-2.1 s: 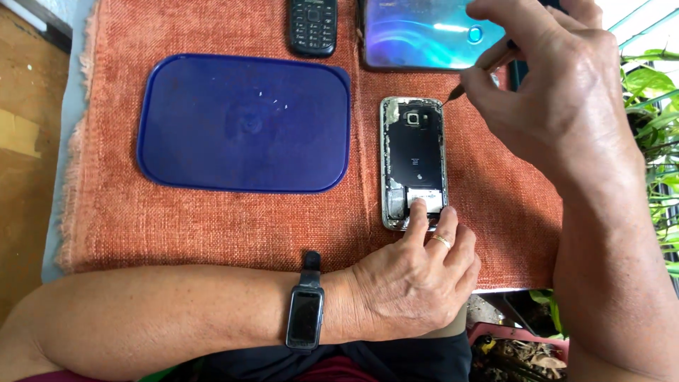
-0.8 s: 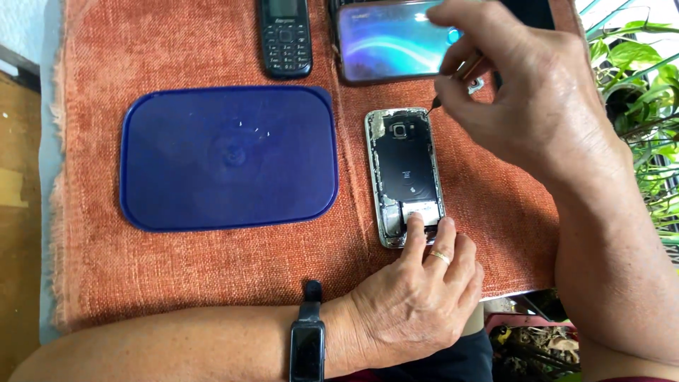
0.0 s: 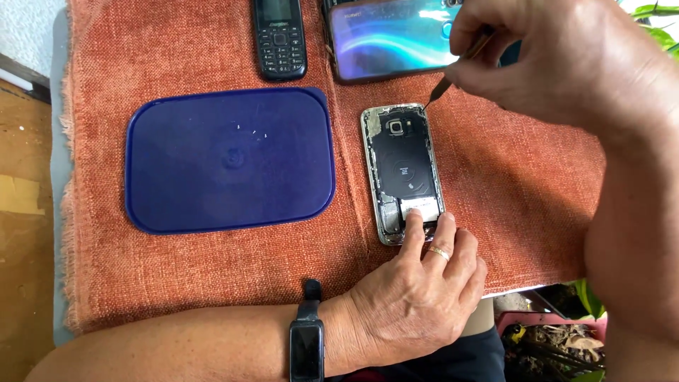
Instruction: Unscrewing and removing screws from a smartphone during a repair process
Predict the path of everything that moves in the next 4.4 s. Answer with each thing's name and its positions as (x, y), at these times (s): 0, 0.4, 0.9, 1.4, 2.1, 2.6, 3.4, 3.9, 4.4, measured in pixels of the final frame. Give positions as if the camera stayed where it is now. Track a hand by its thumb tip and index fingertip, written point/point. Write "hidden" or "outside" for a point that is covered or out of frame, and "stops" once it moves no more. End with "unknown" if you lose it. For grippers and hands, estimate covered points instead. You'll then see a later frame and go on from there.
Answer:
small copper-colored precision screwdriver: (469, 55) (468, 54) (458, 65) (459, 58) stops
right hand: (458, 67)/(466, 62) (453, 66)/(452, 57) (450, 61)/(417, 45) (439, 70)/(427, 34) (443, 69)/(432, 35) (447, 60)/(423, 32) (459, 63)/(427, 29) (450, 63)/(420, 41) (439, 59)/(422, 32)

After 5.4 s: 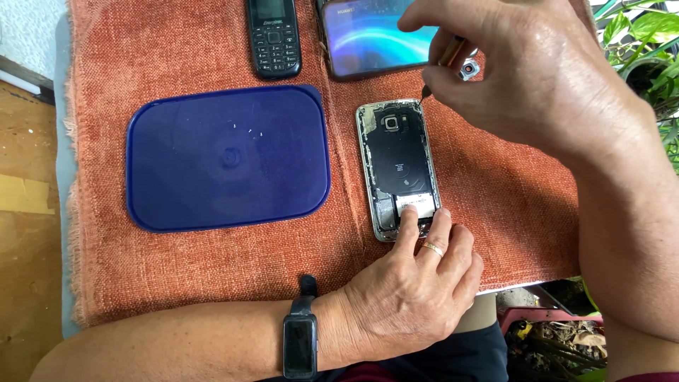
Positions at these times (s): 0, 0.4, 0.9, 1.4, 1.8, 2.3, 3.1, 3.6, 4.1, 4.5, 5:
right hand: (449, 56)/(411, 31) (434, 56)/(410, 28) unknown

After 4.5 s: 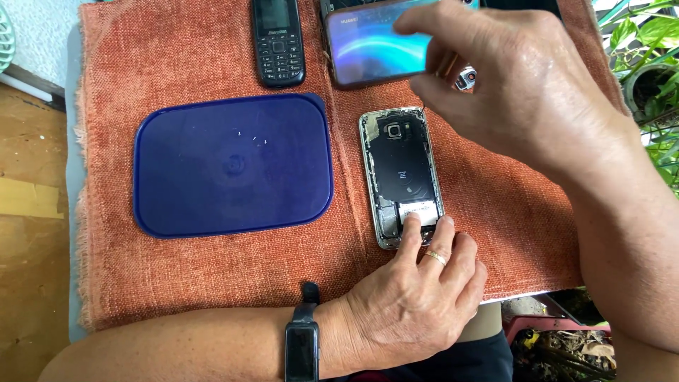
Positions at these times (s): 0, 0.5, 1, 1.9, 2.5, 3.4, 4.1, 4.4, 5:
small copper-colored precision screwdriver: (448, 66) (449, 65) (453, 64) (453, 61) (451, 62) (450, 63) (452, 67) (451, 66) (457, 55)
right hand: (424, 63)/(405, 33) (439, 66)/(402, 28) (428, 65)/(407, 18) (425, 59)/(418, 27) (437, 62)/(415, 20) (439, 65)/(407, 23) (445, 87)/(414, 16) (430, 76)/(406, 19) (426, 67)/(414, 14)

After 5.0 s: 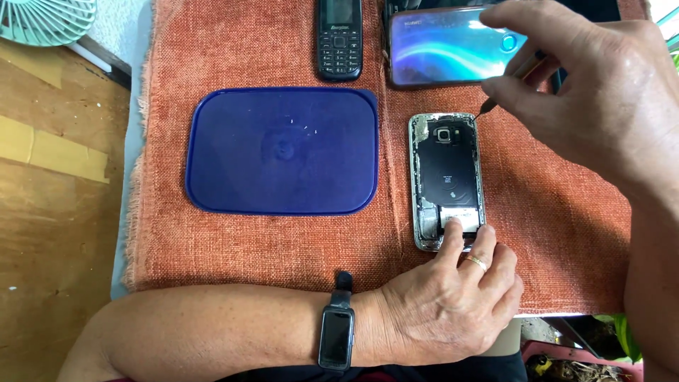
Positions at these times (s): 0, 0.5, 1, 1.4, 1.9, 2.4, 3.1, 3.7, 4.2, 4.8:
right hand: (489, 78)/(487, 26) (498, 78)/(486, 21) (509, 69)/(479, 34) (506, 78)/(473, 26) (495, 83)/(486, 17) (509, 76)/(489, 31) (502, 80)/(481, 29) (502, 85)/(498, 16) (502, 77)/(481, 37) (500, 75)/(483, 32)

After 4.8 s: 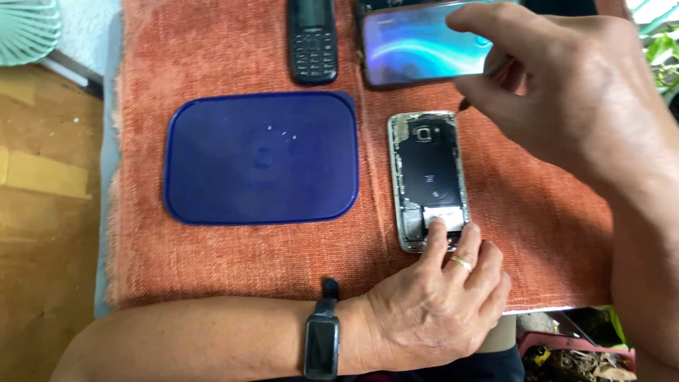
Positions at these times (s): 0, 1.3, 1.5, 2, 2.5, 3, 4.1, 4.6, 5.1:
right hand: (474, 69)/(453, 26) (483, 65)/(459, 11) (476, 68)/(457, 14) (486, 67)/(449, 24) (478, 75)/(448, 20) (470, 68)/(454, 22) (476, 72)/(466, 11) (474, 85)/(463, 10) (478, 64)/(450, 12)

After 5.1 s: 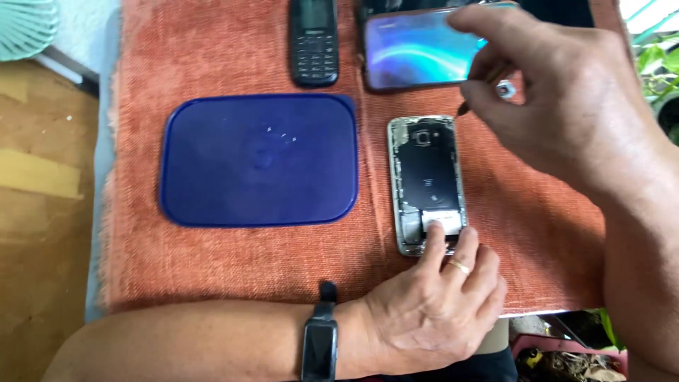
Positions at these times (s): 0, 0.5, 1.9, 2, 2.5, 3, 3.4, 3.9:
small copper-colored precision screwdriver: (492, 76) (496, 79) (497, 82) (498, 80) (501, 80) (510, 70) stops
right hand: (478, 72)/(452, 21) (478, 79)/(461, 22) (483, 74)/(456, 29) (496, 77)/(454, 31) (497, 80)/(463, 25) (513, 77)/(472, 14) (507, 80)/(464, 19) (511, 74)/(469, 17)

